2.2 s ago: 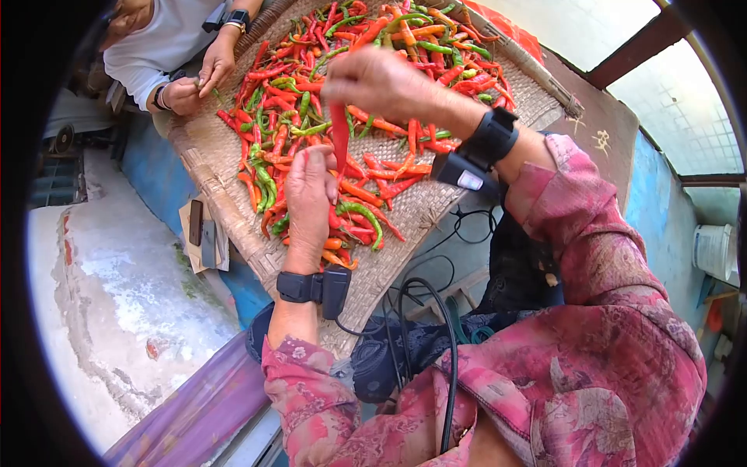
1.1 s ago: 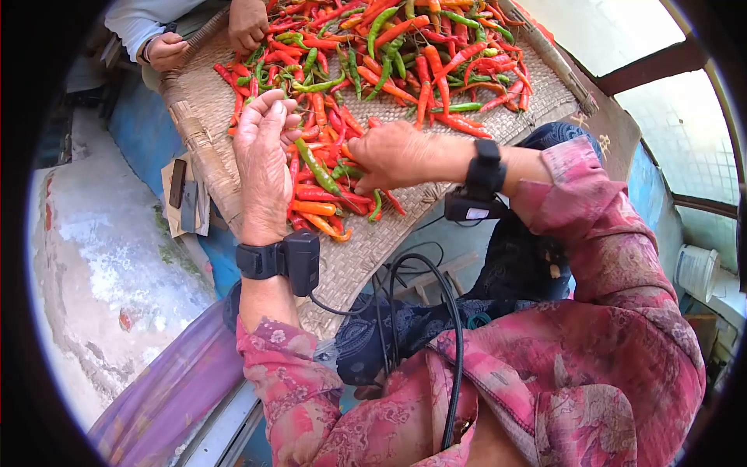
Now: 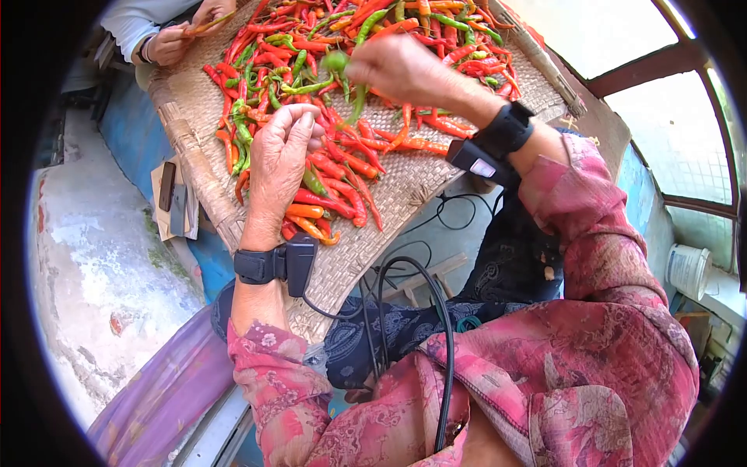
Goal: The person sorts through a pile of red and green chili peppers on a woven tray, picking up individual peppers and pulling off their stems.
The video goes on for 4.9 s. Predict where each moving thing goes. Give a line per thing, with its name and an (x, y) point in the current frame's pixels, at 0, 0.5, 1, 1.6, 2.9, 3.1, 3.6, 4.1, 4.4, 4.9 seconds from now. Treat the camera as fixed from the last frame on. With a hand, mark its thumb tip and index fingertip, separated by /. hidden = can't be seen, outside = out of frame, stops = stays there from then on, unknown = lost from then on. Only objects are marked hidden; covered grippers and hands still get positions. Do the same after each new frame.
left hand: (309, 114)/(319, 113) (306, 114)/(312, 112) (305, 109)/(306, 103) (298, 107)/(303, 107) (288, 103)/(296, 101) (283, 104)/(292, 101) (294, 110)/(300, 105) (316, 119)/(307, 101) (331, 121)/(329, 117) (298, 116)/(298, 104)
right hand: (345, 70)/(366, 73) (352, 144)/(353, 136) (326, 124)/(324, 117) (358, 80)/(347, 72) (328, 111)/(340, 104) (331, 115)/(350, 111) (328, 130)/(349, 117) (316, 101)/(330, 115) (309, 104)/(314, 104) outside

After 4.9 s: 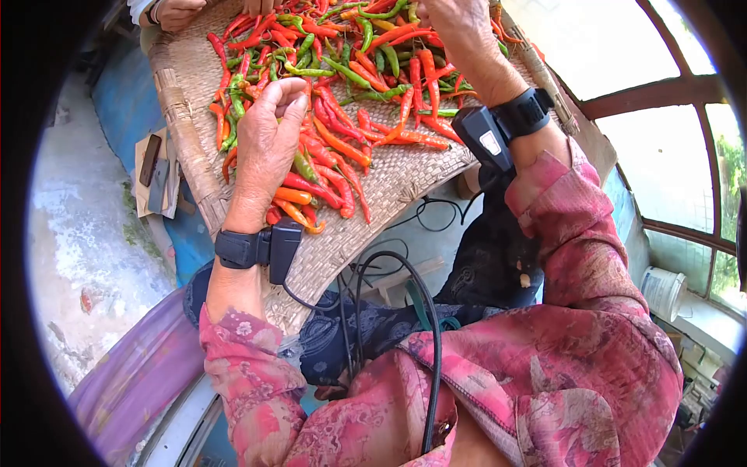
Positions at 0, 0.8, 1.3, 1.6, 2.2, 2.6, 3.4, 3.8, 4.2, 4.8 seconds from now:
long orange chili pepper: (341, 144) (341, 144) (341, 144) (341, 144) (341, 144) (341, 144) (309, 82) (291, 94) (263, 93) (269, 88)
long tapered red chili pepper: (356, 187) (356, 187) (356, 187) (356, 187) (356, 187) (356, 187) (362, 105) (376, 127) (350, 109) hidden
left hand: (301, 97)/(302, 85) (308, 100)/(308, 86) (303, 93)/(302, 78) (300, 93)/(302, 85) (302, 98)/(301, 82) (315, 105)/(313, 80) (290, 93)/(290, 82) (332, 92)/(341, 97) (259, 76)/(280, 83) (262, 74)/(284, 81)
right hand: outside (341, 110)/(346, 108) (409, 16)/(411, 4) (357, 139)/(367, 130) (352, 102)/(353, 97) (365, 56)/(372, 54) (347, 95)/(352, 115) (338, 105)/(332, 140) (334, 86)/(327, 120) (338, 57)/(337, 87)

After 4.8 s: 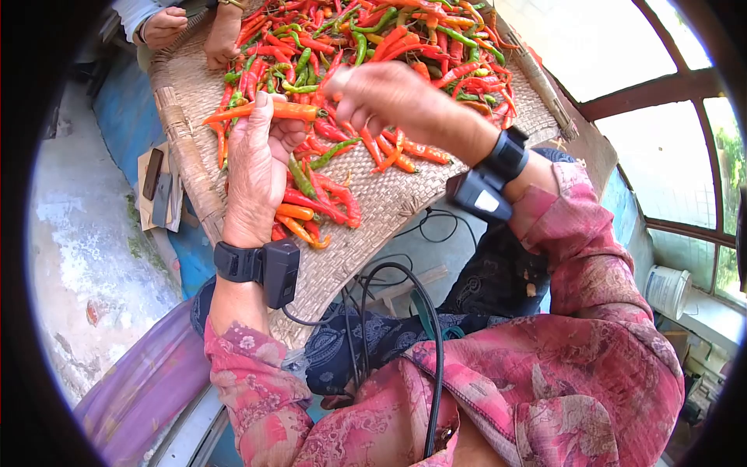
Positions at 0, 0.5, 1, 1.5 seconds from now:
slender red chili pepper: hidden (321, 85) (321, 85) (335, 95)
left hand: (259, 95)/(281, 100) (243, 97)/(267, 100) (252, 98)/(270, 98) (314, 109)/(303, 93)
right hand: (333, 77)/(334, 105) (385, 10)/(368, 24) (340, 120)/(317, 99) (346, 97)/(336, 97)

